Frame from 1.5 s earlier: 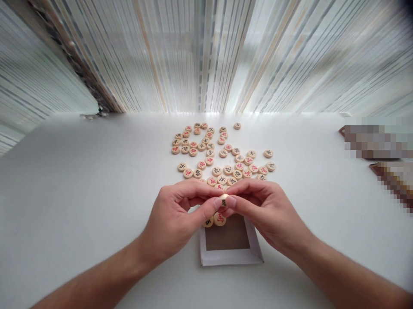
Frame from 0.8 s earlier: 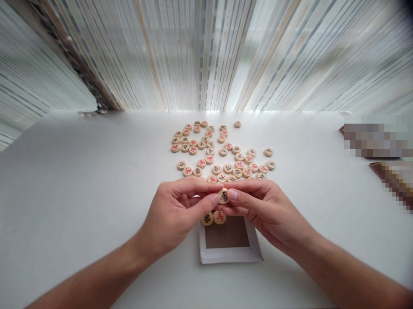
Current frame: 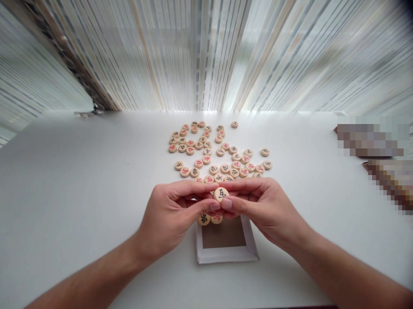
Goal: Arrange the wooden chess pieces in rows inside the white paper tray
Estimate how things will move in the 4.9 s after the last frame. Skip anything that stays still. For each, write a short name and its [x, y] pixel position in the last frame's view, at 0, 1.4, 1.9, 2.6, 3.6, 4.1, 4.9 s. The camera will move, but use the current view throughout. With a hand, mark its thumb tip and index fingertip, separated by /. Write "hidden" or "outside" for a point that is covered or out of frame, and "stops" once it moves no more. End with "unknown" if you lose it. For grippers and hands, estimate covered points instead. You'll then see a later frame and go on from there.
left hand: [226, 204]/[226, 187] [219, 203]/[230, 186] [219, 208]/[237, 193] [219, 200]/[222, 189] [219, 199]/[220, 181] [225, 201]/[223, 184] [223, 197]/[225, 190]
right hand: [220, 210]/[213, 182] [215, 211]/[211, 193] [215, 210]/[225, 207] [223, 199]/[214, 196] [223, 202]/[219, 183] [223, 206]/[221, 184] [226, 204]/[221, 197]

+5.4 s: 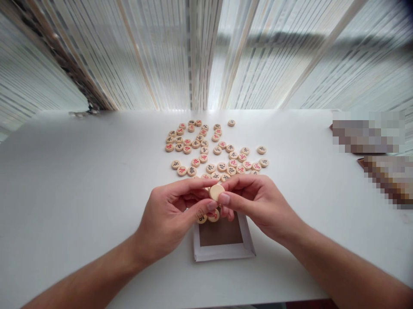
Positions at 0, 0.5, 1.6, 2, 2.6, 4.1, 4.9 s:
wooden chess piece with black horse character: [217, 192] [222, 198] [220, 199] [219, 199] [231, 210] [224, 215] [224, 214]
left hand: [218, 203]/[221, 184] [219, 209]/[233, 196] [217, 208]/[231, 192] [211, 202]/[218, 201] [209, 205]/[219, 211] [204, 198]/[216, 203] [192, 178]/[198, 179]
right hand: [215, 207]/[217, 201] [213, 211]/[224, 209] [219, 222]/[219, 201] [213, 212]/[207, 195] [229, 222]/[225, 213] [231, 222]/[225, 223] [255, 152]/[257, 163]

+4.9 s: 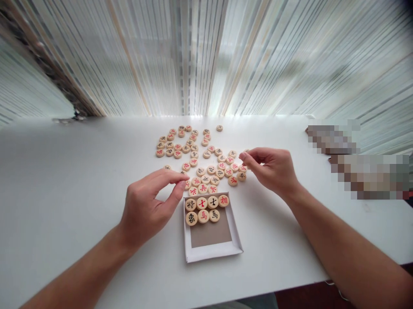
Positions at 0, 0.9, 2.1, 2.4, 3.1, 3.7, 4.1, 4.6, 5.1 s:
left hand: [182, 182]/[188, 183] [176, 175]/[180, 174] [169, 172]/[174, 168] [159, 165]/[166, 161] [161, 169]/[171, 168] [159, 169]/[169, 168] [160, 170]/[169, 169] stops
right hand: [240, 156]/[243, 166] [253, 147]/[250, 156] [232, 171]/[229, 173] [231, 171]/[228, 174] [230, 174]/[225, 176] [229, 171]/[226, 176] stops

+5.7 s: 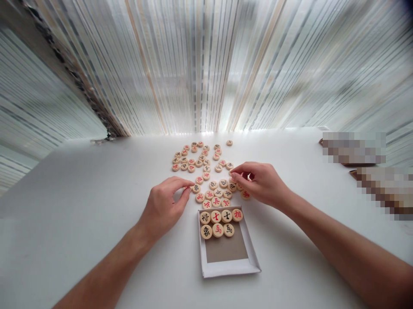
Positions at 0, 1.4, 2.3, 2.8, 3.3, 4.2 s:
wooden chess piece with black horse character: [206, 162] [220, 200] [218, 210] [218, 204] [218, 205] [220, 211]
left hand: [189, 187]/[195, 187] [215, 205]/[215, 199] [217, 210]/[221, 208] [218, 209]/[220, 196] [220, 215]/[218, 196] [222, 221]/[230, 207]
right hand: [233, 175]/[231, 178] [218, 203]/[216, 193] [213, 219]/[218, 210] [219, 202]/[214, 195] [220, 203]/[215, 195] [216, 217]/[219, 214]

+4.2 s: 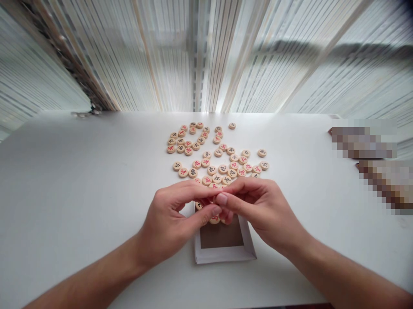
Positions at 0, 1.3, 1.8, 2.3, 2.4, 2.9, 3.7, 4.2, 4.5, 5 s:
wooden chess piece with black horse character: [219, 198] [222, 197] [220, 198] [222, 200] [223, 199] [218, 202] [219, 197] [217, 193] [217, 191] [215, 189]
left hand: [220, 208]/[231, 194] [219, 204]/[225, 189] [219, 207]/[228, 189] [217, 206]/[235, 192] [218, 207]/[237, 193] [222, 213]/[234, 195] [218, 205]/[226, 190] [216, 202]/[217, 187] [216, 199]/[215, 185] [221, 199]/[222, 183]
right hand: [214, 205]/[217, 201] [210, 211]/[217, 195] [220, 197]/[225, 201] [214, 221]/[217, 199] [214, 219]/[218, 202] [215, 210]/[217, 209] [217, 207]/[214, 194] [218, 204]/[215, 185] [219, 199]/[214, 180] [225, 191]/[215, 181]

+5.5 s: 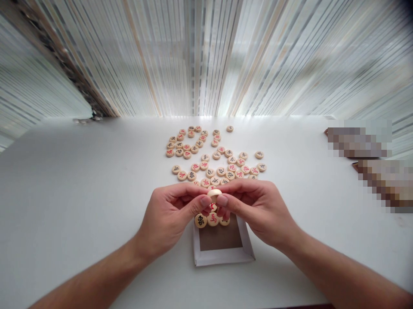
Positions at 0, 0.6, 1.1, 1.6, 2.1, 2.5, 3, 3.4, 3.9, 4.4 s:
wooden chess piece with black horse character: [214, 195] [220, 203] [214, 197] [221, 202] [217, 204] [217, 202] [218, 200] [231, 209] hidden hidden
left hand: [220, 203]/[219, 195] [217, 212]/[228, 199] [215, 206]/[224, 189] [216, 213]/[231, 196] [215, 210]/[223, 195] [212, 205]/[219, 199] [206, 200]/[218, 199] [200, 196]/[212, 193] stops
right hand: [214, 209]/[209, 193] [207, 216]/[213, 210] [214, 209]/[206, 196] [210, 215]/[219, 211] [212, 218]/[213, 210] [208, 213]/[207, 199] [216, 209]/[214, 198] [233, 217]/[230, 208] [233, 226]/[227, 223] [231, 223]/[226, 224]

